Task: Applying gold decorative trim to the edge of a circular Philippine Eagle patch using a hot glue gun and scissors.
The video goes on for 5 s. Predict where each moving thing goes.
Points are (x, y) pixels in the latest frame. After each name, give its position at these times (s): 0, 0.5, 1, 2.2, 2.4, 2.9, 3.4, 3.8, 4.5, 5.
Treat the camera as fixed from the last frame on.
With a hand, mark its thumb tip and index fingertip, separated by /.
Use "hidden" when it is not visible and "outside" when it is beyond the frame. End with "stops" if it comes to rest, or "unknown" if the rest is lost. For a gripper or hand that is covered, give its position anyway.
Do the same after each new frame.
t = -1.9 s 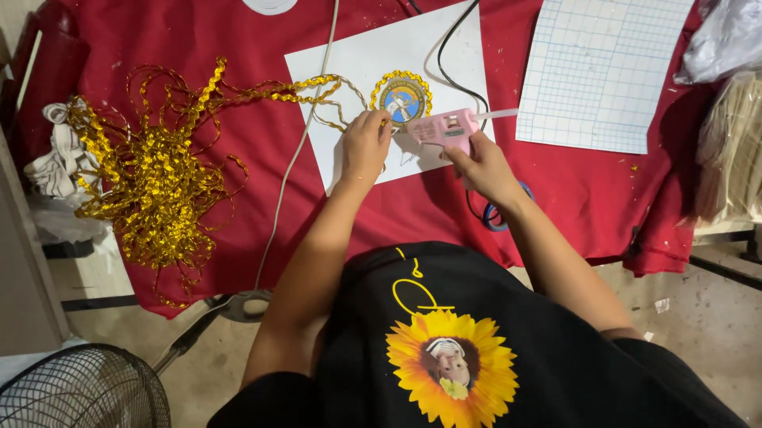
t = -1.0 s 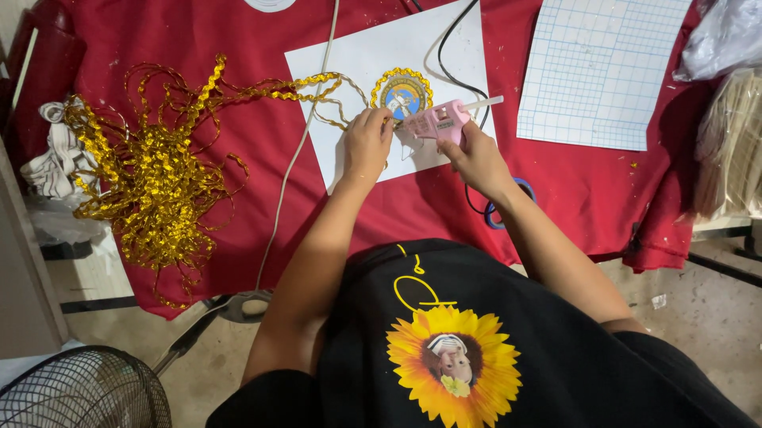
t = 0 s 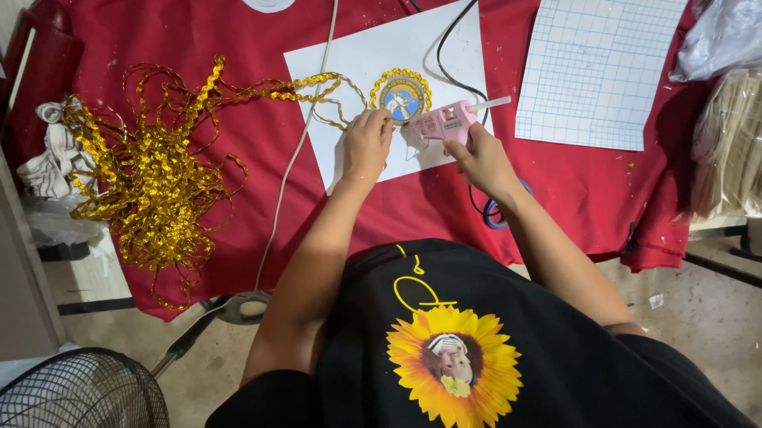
pink hot glue gun: (446, 121) (455, 120) (462, 118) (475, 110) (475, 107) (472, 108) (476, 109) (592, 105) (594, 114) (594, 114)
left hand: (389, 123)/(387, 115) (391, 126)/(389, 118) (392, 127)/(389, 118) (392, 127)/(389, 118) (392, 126)/(389, 118) (391, 127)/(389, 119) (392, 127)/(389, 119) (393, 129)/(390, 120) (400, 150)/(392, 138) (383, 148)/(387, 134)
right hand: (447, 142)/(454, 138) (454, 141)/(462, 142) (464, 137)/(471, 139) (475, 128)/(479, 131) (474, 126)/(478, 129) (471, 127)/(479, 131) (476, 130)/(486, 131) (595, 121)/(571, 122) (489, 139)/(483, 144) (403, 145)/(402, 154)

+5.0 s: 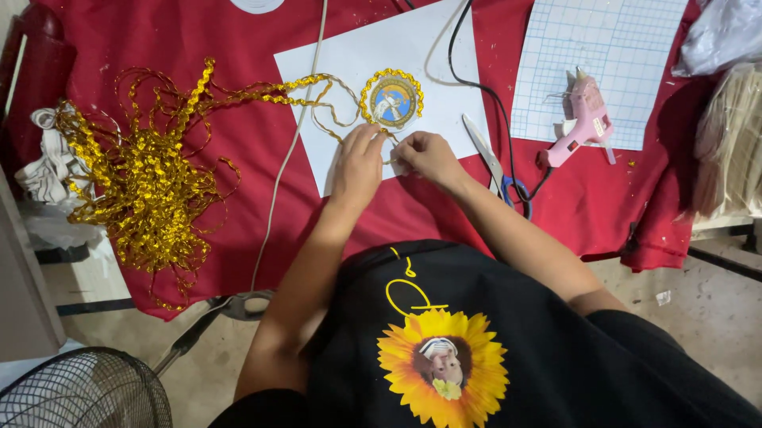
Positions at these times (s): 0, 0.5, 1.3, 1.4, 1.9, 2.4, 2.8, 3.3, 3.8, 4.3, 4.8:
round Philippine Eagle patch: (392, 99) (405, 101) (405, 111) (405, 111) (403, 109) (402, 107) (401, 106) stops
left hand: (379, 150)/(382, 136) (379, 143)/(385, 125) (379, 151)/(386, 133) (378, 151)/(386, 133) (374, 153)/(386, 137) (379, 155)/(391, 140) (380, 154)/(392, 139) (381, 154)/(396, 138) (383, 154)/(398, 136) (384, 153)/(400, 135) (389, 153)/(408, 133)
right hand: (400, 146)/(399, 155) (405, 149)/(411, 144) (406, 152)/(411, 157) (399, 156)/(411, 156) (417, 147)/(420, 147) (419, 138)/(425, 141) (418, 134)/(426, 138) (418, 134)/(426, 137) (418, 139)/(426, 139) (422, 131)/(429, 132) (424, 138)/(430, 134)

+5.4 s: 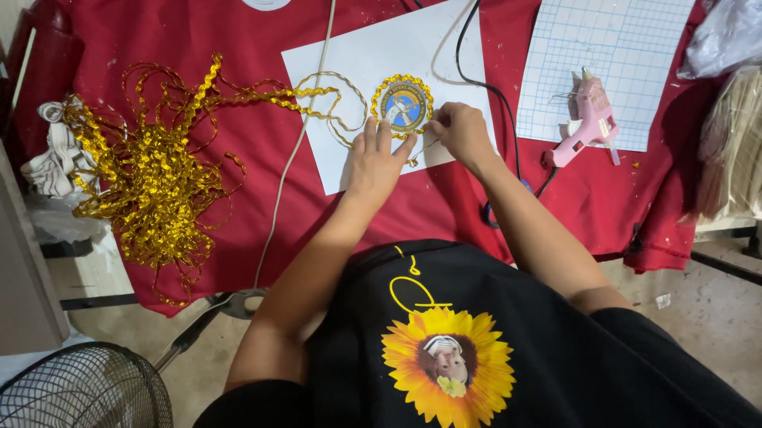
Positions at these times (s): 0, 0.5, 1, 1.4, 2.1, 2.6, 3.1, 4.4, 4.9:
left hand: (394, 152)/(413, 133) (395, 151)/(413, 133) (396, 152)/(413, 135) (398, 150)/(417, 128) (401, 153)/(417, 131) (389, 158)/(398, 137) (382, 146)/(387, 129) (385, 147)/(392, 126) (399, 145)/(404, 126)
right hand: (430, 124)/(437, 123) (431, 127)/(438, 122) (434, 122)/(436, 116) (431, 123)/(436, 115) (429, 123)/(436, 115) (431, 122)/(438, 116) (431, 123)/(438, 117) (442, 120)/(438, 129) (414, 133)/(411, 126)

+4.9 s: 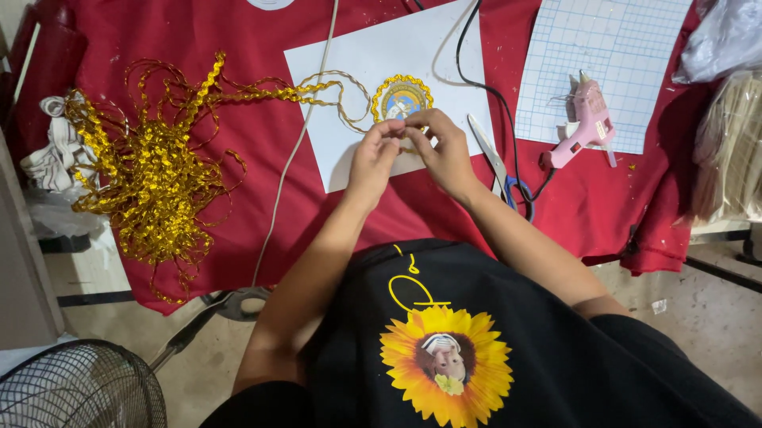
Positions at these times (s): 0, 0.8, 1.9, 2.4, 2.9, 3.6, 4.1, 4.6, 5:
left hand: (397, 142)/(402, 124) (386, 157)/(391, 140) (384, 156)/(390, 138) (391, 155)/(391, 144) (392, 163)/(394, 144) (395, 154)/(393, 145) (445, 138)/(440, 122) (422, 142)/(428, 134) (418, 133)/(415, 132)
right hand: (413, 130)/(410, 123) (419, 162)/(425, 158) (450, 148)/(454, 145) (458, 147)/(451, 135) (403, 148)/(402, 143) (531, 99)/(531, 94) (545, 147)/(548, 139) (581, 130)/(581, 134) (574, 140)/(594, 118)

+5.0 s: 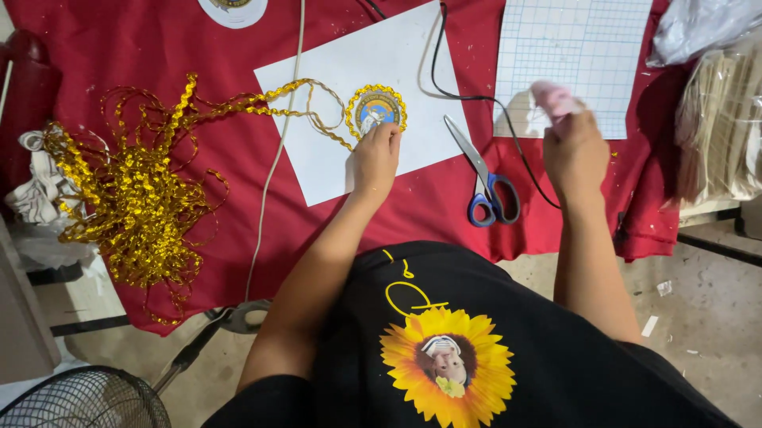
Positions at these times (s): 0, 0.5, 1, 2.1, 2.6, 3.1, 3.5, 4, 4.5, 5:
pink hot glue gun: (556, 102) (460, 109) (446, 106) (446, 109) (569, 95) (567, 106) stops
left hand: (397, 132)/(394, 131) (399, 138)/(395, 135) (399, 137)/(395, 135) (400, 138)/(395, 135) (398, 135)/(396, 128) (404, 124)/(403, 119) (405, 124)/(403, 121) (404, 120)/(400, 120) (397, 112)/(394, 113) (380, 136)/(376, 130)
right hand: (553, 127)/(570, 103) (464, 129)/(463, 133) (449, 124)/(454, 133) (449, 128)/(456, 134) (563, 109)/(556, 109) (497, 148)/(491, 129) (430, 154)/(417, 128) (426, 158)/(408, 133) (429, 158)/(409, 133) (430, 147)/(415, 129)

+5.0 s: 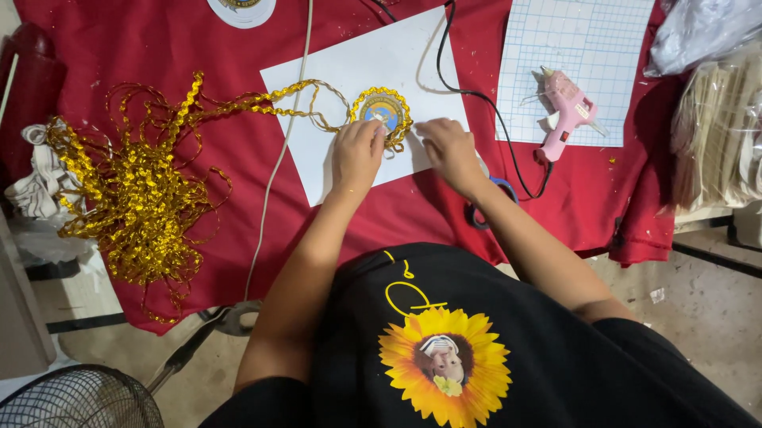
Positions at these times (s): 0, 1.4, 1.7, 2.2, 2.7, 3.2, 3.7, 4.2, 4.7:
round Philippine Eagle patch: (380, 115) (379, 119) (379, 119) (380, 118) (381, 123) (380, 135) (366, 141) (378, 137) (364, 121)
left hand: (382, 131)/(378, 125) (340, 61)/(343, 60) (339, 66)/(330, 59) (373, 114)/(358, 89) (363, 112)/(358, 108) (371, 136)/(372, 124) (360, 144)/(357, 127) (371, 141)/(374, 125) (387, 143)/(387, 142)
right hand: (431, 143)/(417, 125) (464, 123)/(467, 129) (458, 122)/(462, 135) (429, 125)/(429, 129) (440, 125)/(435, 124) (429, 143)/(417, 118) (422, 134)/(417, 125) (412, 130)/(411, 139) (407, 127)/(401, 132)

